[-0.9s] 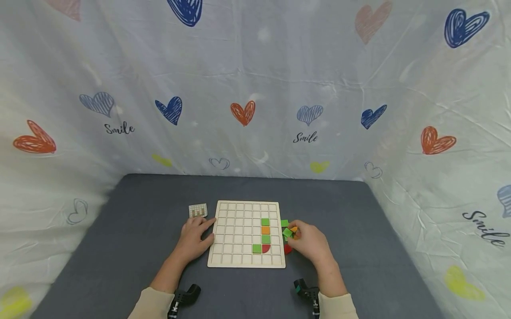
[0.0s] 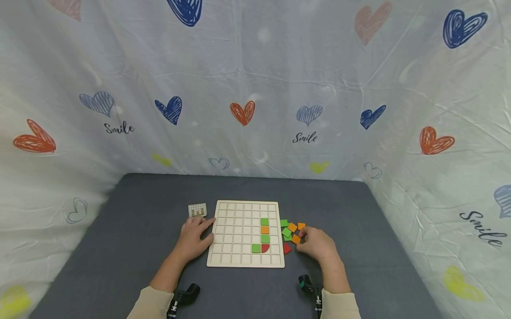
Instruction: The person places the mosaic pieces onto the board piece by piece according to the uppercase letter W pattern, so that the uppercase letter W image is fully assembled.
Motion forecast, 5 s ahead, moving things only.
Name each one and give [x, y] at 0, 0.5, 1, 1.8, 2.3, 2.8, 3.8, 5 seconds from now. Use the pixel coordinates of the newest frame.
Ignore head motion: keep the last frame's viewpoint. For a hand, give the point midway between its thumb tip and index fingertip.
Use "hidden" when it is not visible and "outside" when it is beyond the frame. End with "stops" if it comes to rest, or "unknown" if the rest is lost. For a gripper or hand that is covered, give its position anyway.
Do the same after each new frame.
orange square tile: [296, 238] [297, 229] [281, 227] [248, 245] stops
green square tile: [287, 232] [287, 232] [287, 232] [287, 232] [287, 232] [287, 232] [287, 232] [287, 221]
right hand: [298, 244] [299, 233] [283, 230] [249, 246] [246, 250] [252, 240] [290, 234] [288, 226]

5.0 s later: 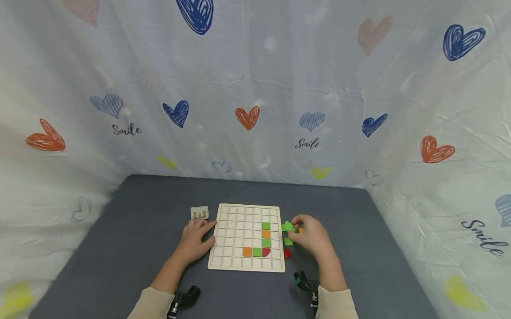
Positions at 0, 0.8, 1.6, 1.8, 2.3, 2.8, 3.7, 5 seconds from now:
green square tile: [288, 226] [251, 236] [248, 242] stops
orange square tile: [302, 230] [302, 230] [302, 230] [302, 230] [302, 230] [302, 231] [301, 233] [274, 215]
right hand: [289, 230] [252, 239] [249, 243] [248, 242] [258, 231] [288, 224] [304, 237] [276, 218]

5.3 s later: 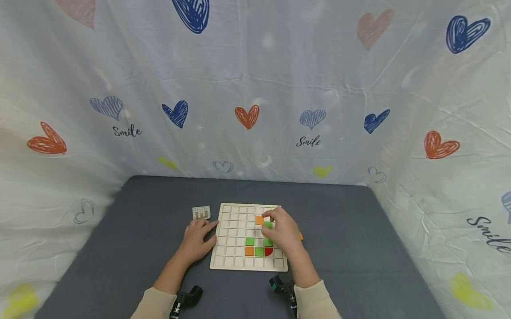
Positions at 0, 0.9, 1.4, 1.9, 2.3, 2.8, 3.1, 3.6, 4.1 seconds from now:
orange square tile: [259, 220] [252, 233] stops
right hand: [261, 222] [255, 233] [252, 234] [251, 231] [256, 227] [278, 219] [288, 220] [289, 226] [289, 221]

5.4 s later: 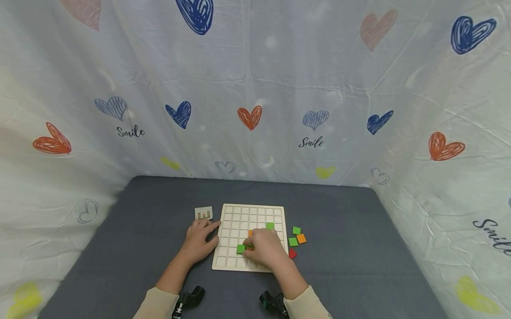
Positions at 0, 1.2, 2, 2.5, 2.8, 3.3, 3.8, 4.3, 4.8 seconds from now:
red quarter-circle tile: [293, 254] [293, 254] [293, 254] [293, 254] [291, 254] [293, 247] [295, 244] [293, 234] [268, 230]
right hand: [241, 250] [240, 253] [242, 252] [277, 238] [291, 254] [294, 248] [295, 248] [293, 239] [269, 234]

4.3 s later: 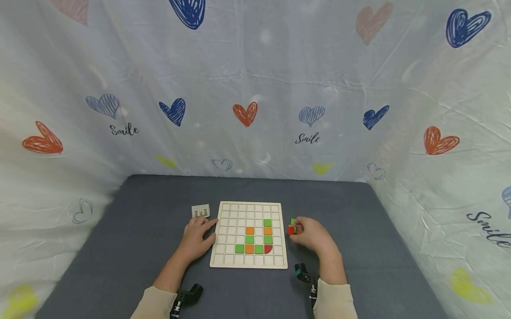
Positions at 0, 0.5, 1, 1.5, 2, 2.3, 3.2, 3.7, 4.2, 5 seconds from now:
red quarter-circle tile: [291, 230] [266, 227] [240, 234] [230, 248] stops
right hand: [290, 235] [266, 231] [240, 238] [230, 250] [229, 252] [229, 251] [259, 224] [286, 221] [292, 231] [288, 227]

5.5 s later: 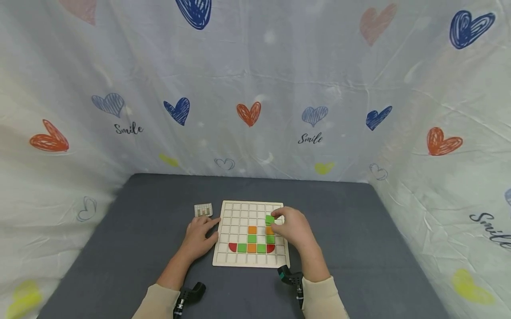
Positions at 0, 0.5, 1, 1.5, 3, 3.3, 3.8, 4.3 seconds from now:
green square tile: [270, 219] [247, 225] [234, 235] stops
right hand: [269, 221] [246, 227] [233, 236] [231, 239] [264, 217] [268, 221] [281, 215] [297, 222]

